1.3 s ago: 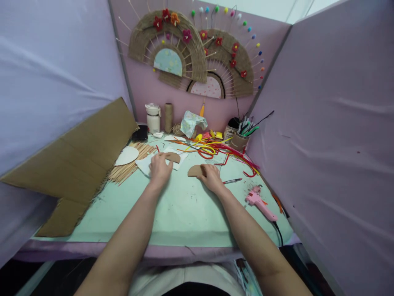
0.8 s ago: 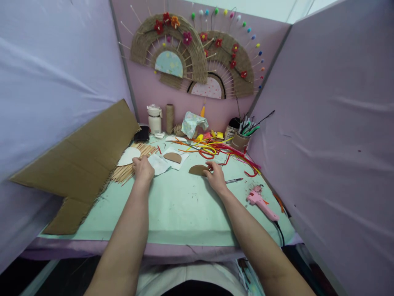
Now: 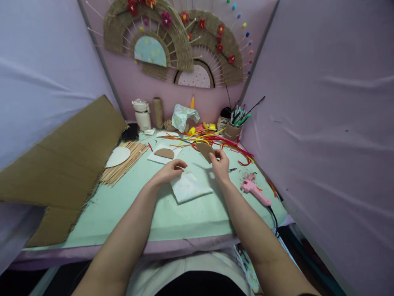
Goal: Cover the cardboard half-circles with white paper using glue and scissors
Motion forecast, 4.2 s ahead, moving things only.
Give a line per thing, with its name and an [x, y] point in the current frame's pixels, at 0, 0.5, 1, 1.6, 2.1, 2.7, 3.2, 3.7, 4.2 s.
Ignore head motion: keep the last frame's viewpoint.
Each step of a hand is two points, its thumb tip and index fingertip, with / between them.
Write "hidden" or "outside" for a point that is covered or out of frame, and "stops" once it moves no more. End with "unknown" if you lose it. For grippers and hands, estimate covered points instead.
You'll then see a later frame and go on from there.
brown cardboard half-circle: [206, 151] [199, 155] [200, 164] [202, 165] [201, 165] [206, 159] [185, 180] [184, 187] [187, 187]
white paper sheet with faint pattern: [191, 184] [188, 184] [185, 179] [184, 176] [187, 170] [189, 187] stops
left hand: [181, 173]/[186, 166] [178, 174]/[179, 168] [180, 166]/[180, 165] [182, 163]/[179, 163] [182, 160]/[189, 153] [175, 183]/[171, 172] [179, 196]/[176, 177] [176, 197]/[173, 182] [175, 195]/[173, 179]
right hand: [211, 153]/[211, 152] [205, 156]/[205, 154] [203, 159]/[205, 154] [223, 149]/[219, 153] [198, 169]/[202, 160] [206, 159]/[210, 153] [188, 185]/[188, 172] [188, 193]/[184, 179] [196, 190]/[194, 174]

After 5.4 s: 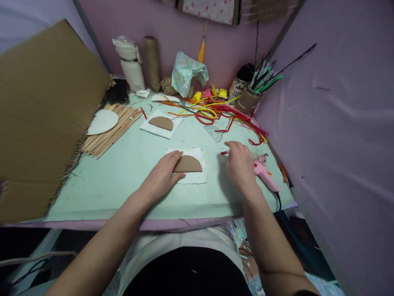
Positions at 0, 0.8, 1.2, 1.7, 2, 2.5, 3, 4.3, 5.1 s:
brown cardboard half-circle: [188, 164] [188, 164] [189, 168] [267, 155] [218, 168] [187, 175] [189, 175] [214, 157] [181, 165]
white paper sheet with faint pattern: [188, 166] [188, 166] [184, 169] [199, 186] [191, 178] [185, 178] [189, 177] [188, 166] [180, 167]
left hand: [183, 172]/[184, 153] [166, 177]/[162, 174] [171, 168]/[170, 170] [198, 160]/[194, 163] [184, 157]/[182, 158] [182, 155]/[184, 153] [182, 155]/[184, 152] [171, 173]/[174, 165] [178, 195]/[182, 185]
right hand: [230, 153]/[222, 145] [199, 181]/[200, 172] [192, 176]/[193, 157] [258, 168]/[268, 152] [220, 180]/[229, 159] [196, 182]/[188, 160] [213, 176]/[207, 159] [217, 168]/[222, 151] [189, 171]/[183, 156]

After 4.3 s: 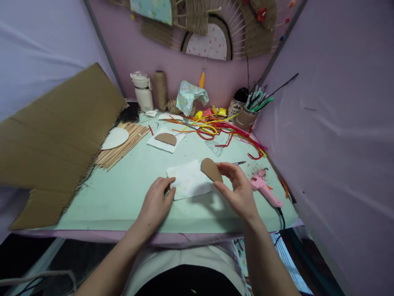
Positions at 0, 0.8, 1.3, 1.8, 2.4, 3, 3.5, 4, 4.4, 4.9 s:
brown cardboard half-circle: [211, 171] [183, 178] [184, 178] [184, 178] [189, 177] [184, 179] [188, 178] [188, 176] [189, 177] [171, 157]
pink hot glue gun: [264, 189] [264, 189] [264, 189] [264, 189] [264, 189] [264, 189] [264, 189] [264, 189] [262, 185] [302, 168]
left hand: [173, 186]/[176, 177] [179, 207]/[183, 198] [165, 179]/[168, 180] [160, 177]/[165, 171] [185, 185]/[193, 178] [195, 203]/[202, 188] [188, 181]/[191, 174] [188, 180]/[187, 173] [189, 181]/[189, 169] [168, 157]/[175, 148]
right hand: [214, 181]/[219, 165] [190, 184]/[184, 169] [198, 185]/[192, 171] [205, 190]/[200, 178] [203, 195]/[197, 189] [204, 195]/[197, 189] [208, 196]/[202, 186] [265, 186]/[272, 176] [259, 190]/[264, 186] [291, 178]/[280, 171]

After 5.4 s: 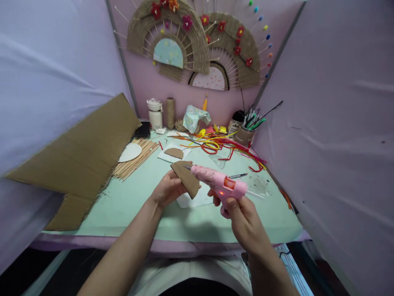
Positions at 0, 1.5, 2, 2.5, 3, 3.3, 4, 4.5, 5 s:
brown cardboard half-circle: [186, 178] [191, 180] [190, 177] [188, 174] [185, 169] [187, 171] [196, 184] [194, 182] [189, 176]
pink hot glue gun: [223, 186] [229, 184] [230, 187] [230, 190] [231, 193] [237, 192] [228, 195] stops
left hand: [183, 179]/[191, 164] [188, 184]/[194, 165] [187, 180]/[192, 162] [185, 177]/[190, 162] [183, 174]/[185, 158] [184, 175]/[187, 160] [192, 191]/[198, 170] [192, 187]/[196, 168] [187, 180]/[190, 163]

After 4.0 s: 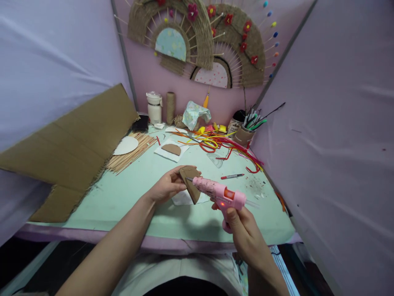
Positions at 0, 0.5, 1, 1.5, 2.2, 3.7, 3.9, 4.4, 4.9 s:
brown cardboard half-circle: [191, 182] [190, 179] [185, 173] [183, 169] [197, 180] [187, 184] stops
white paper sheet with faint pattern: [187, 196] [187, 196] [187, 196] [187, 196] [187, 196] [188, 187] stops
pink hot glue gun: [223, 195] [226, 195] [225, 197] [267, 189] [260, 196] [265, 205] stops
left hand: [187, 188]/[195, 167] [187, 184]/[193, 165] [182, 177]/[187, 159] [180, 171]/[185, 157] [199, 189]/[197, 163] [175, 197]/[172, 176] stops
right hand: [226, 205]/[213, 203] [228, 204]/[218, 209] [228, 206]/[214, 207] [266, 201]/[260, 200] [250, 194]/[255, 181] [198, 187]/[196, 173] stops

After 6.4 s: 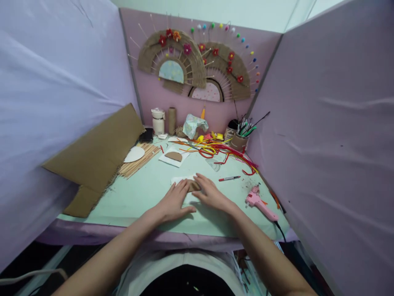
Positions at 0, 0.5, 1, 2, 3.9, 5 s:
brown cardboard half-circle: [192, 186] [189, 186] [192, 175] [190, 168] [169, 155] [180, 166]
white paper sheet with faint pattern: [187, 187] [190, 189] [191, 178] [190, 170] [170, 157] [181, 169]
left hand: [193, 206]/[191, 180] [179, 176]/[177, 177] unknown
right hand: [194, 192]/[193, 177] [196, 170]/[198, 172] [202, 160]/[203, 164] [196, 167]/[197, 163] unknown

